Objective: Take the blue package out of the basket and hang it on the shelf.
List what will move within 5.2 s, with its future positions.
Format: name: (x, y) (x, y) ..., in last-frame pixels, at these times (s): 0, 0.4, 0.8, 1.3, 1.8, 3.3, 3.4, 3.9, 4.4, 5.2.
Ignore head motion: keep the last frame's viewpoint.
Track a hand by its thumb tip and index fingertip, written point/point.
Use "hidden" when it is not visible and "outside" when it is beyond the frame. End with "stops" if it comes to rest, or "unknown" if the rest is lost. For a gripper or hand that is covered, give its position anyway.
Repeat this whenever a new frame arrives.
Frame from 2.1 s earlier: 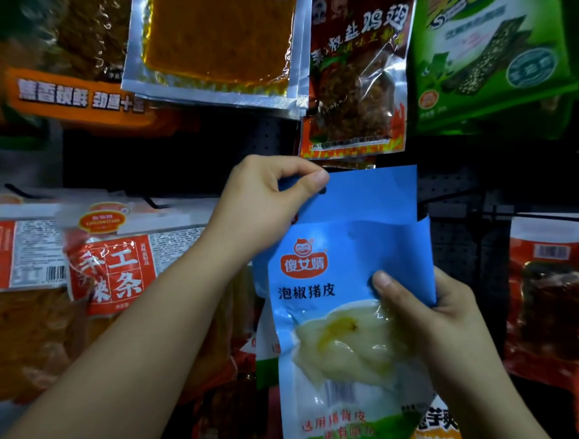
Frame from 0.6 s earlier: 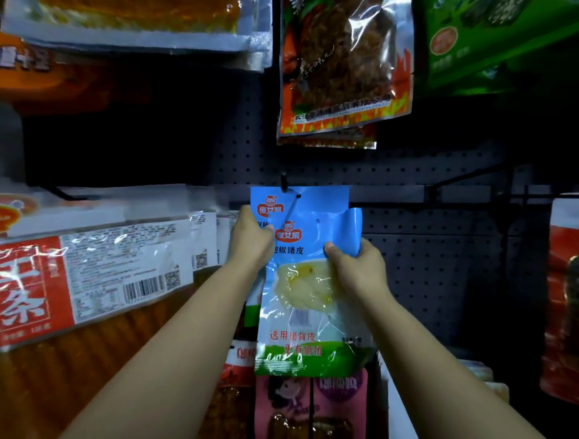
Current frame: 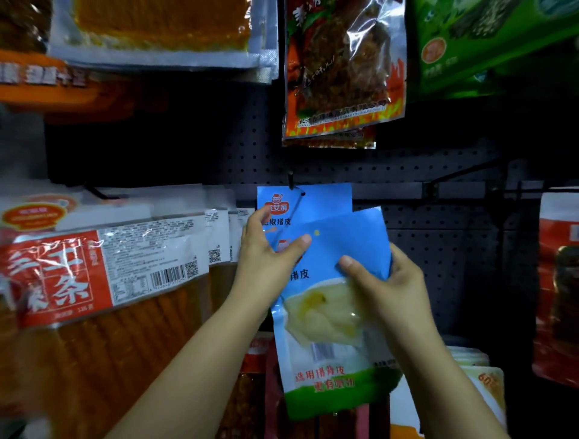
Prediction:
blue pork skin snack package: (333, 312) (308, 321) (274, 283) (286, 285) (300, 258) (304, 290) stops
left hand: (305, 232)/(274, 203) (287, 229)/(284, 216) (263, 171)/(255, 173) (275, 215)/(250, 197) (282, 223)/(261, 208) outside outside unknown
right hand: (341, 257)/(350, 247) (370, 217)/(351, 210) (342, 166)/(333, 173) (336, 203)/(333, 220) (340, 209)/(353, 224) outside outside unknown

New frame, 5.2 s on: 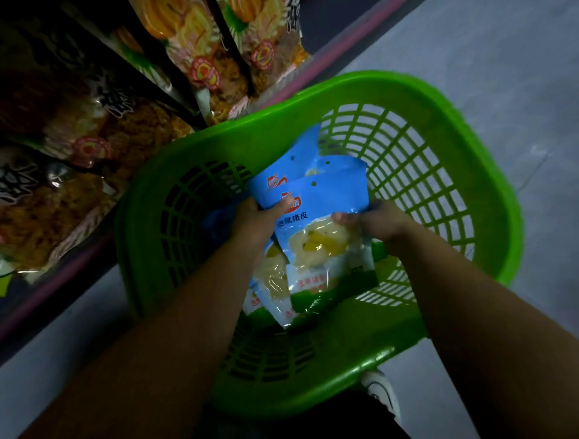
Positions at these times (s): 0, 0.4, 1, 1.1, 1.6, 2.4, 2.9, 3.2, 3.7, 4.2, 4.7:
blue pork skin snack package: (285, 177) (247, 197) hidden hidden hidden hidden hidden hidden hidden hidden hidden
blue pork skin snack package: (324, 237) (372, 177) hidden hidden hidden hidden hidden hidden hidden hidden hidden
left hand: (293, 201)/(288, 194) (243, 170)/(244, 166) unknown
right hand: (334, 217)/(339, 209) (379, 159)/(380, 150) unknown

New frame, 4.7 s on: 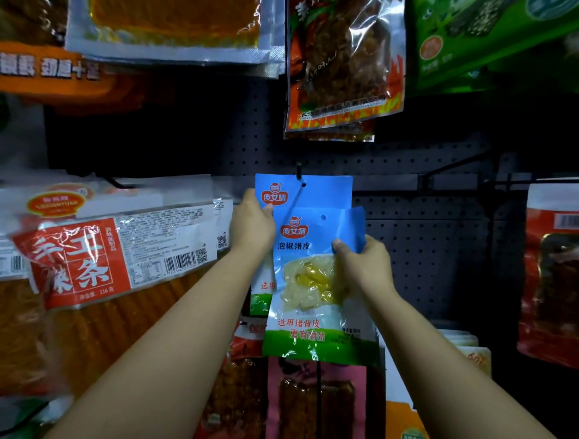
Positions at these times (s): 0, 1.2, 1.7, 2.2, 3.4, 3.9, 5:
blue pork skin snack package: (285, 234) (294, 176) hidden hidden hidden hidden hidden
blue pork skin snack package: (320, 284) (302, 302) (300, 273) (301, 275) (308, 248) (305, 246) hidden
left hand: (266, 200)/(261, 196) (269, 207)/(269, 212) (263, 165)/(266, 181) (265, 169)/(266, 187) (288, 225)/(268, 217) (271, 282)/(267, 288) outside
right hand: (337, 236)/(340, 238) (355, 190)/(343, 197) (351, 154)/(343, 175) (345, 158)/(339, 184) (337, 225)/(349, 228) (331, 288)/(348, 314) unknown

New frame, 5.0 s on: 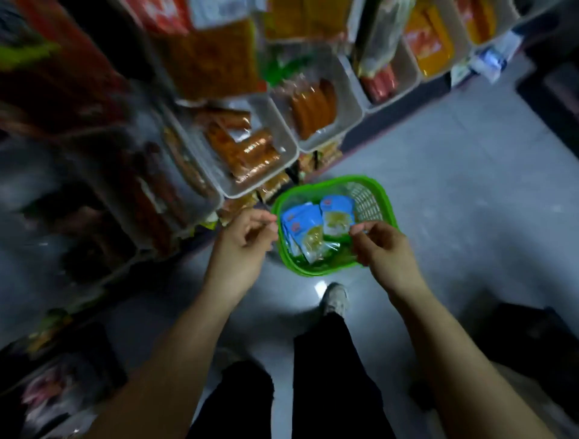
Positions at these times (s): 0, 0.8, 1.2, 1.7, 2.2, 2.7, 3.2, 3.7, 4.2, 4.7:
blue pork skin snack package: (309, 235) (310, 236) (310, 230) (308, 230) (313, 226) (203, 205) hidden hidden hidden hidden
blue pork skin snack package: (338, 219) (338, 219) (338, 219) (331, 223) (352, 234) (334, 209) hidden hidden hidden hidden
left hand: (270, 228)/(275, 224) (310, 222)/(297, 220) (308, 217)/(297, 213) (309, 215)/(304, 216) (312, 211)/(312, 215) (185, 155)/(181, 144) unknown
right hand: (353, 231)/(352, 235) (337, 221)/(350, 214) (329, 228)/(350, 220) (338, 223)/(339, 225) (358, 229)/(356, 224) (336, 142)/(333, 154) unknown

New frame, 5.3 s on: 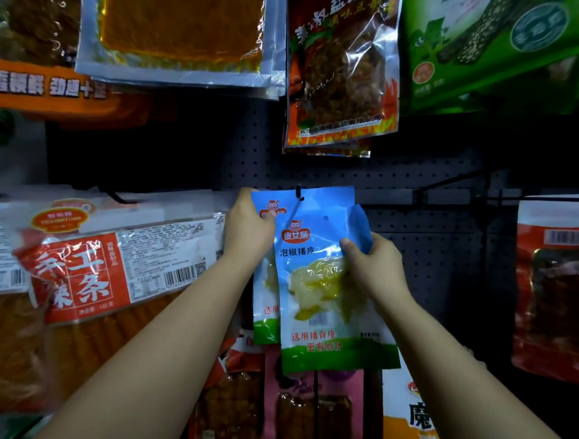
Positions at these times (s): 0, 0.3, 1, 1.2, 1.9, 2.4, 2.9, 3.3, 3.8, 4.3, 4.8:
blue pork skin snack package: (279, 258) (283, 255) (288, 193) hidden hidden hidden hidden hidden hidden hidden hidden
blue pork skin snack package: (331, 288) (339, 305) (298, 338) (292, 305) (295, 290) (306, 270) (298, 271) stops
left hand: (267, 206)/(261, 196) (274, 212)/(254, 190) (274, 224)/(277, 222) (265, 198)/(270, 202) (275, 215)/(258, 208) (288, 245)/(261, 212) (273, 291)/(250, 265) (262, 419)/(263, 405) outside outside outside
right hand: (347, 236)/(347, 240) (351, 250)/(365, 256) (361, 220)/(344, 224) (353, 191)/(340, 201) (336, 199)/(333, 220) (332, 204)/(351, 206) (332, 307)/(341, 332) (345, 438)/outside unknown

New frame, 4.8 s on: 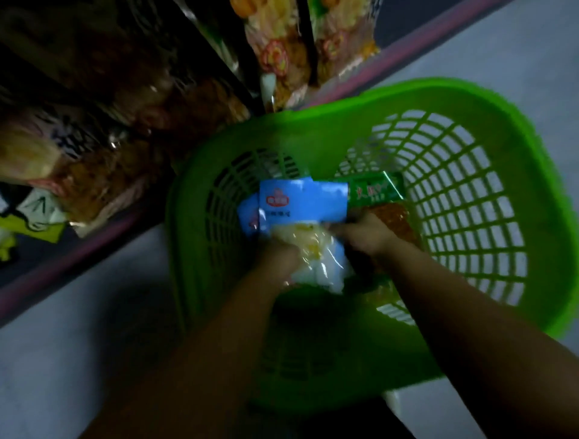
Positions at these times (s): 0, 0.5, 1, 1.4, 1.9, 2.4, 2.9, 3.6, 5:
blue pork skin snack package: hidden (280, 250) (290, 198) hidden hidden hidden hidden hidden hidden
blue pork skin snack package: (306, 240) (351, 242) (384, 246) hidden hidden hidden hidden hidden hidden
left hand: (293, 248)/(284, 247) (301, 209)/(307, 223) (253, 174)/(251, 160) unknown
right hand: (325, 229)/(328, 226) (371, 223)/(365, 221) (401, 183)/(402, 198) unknown

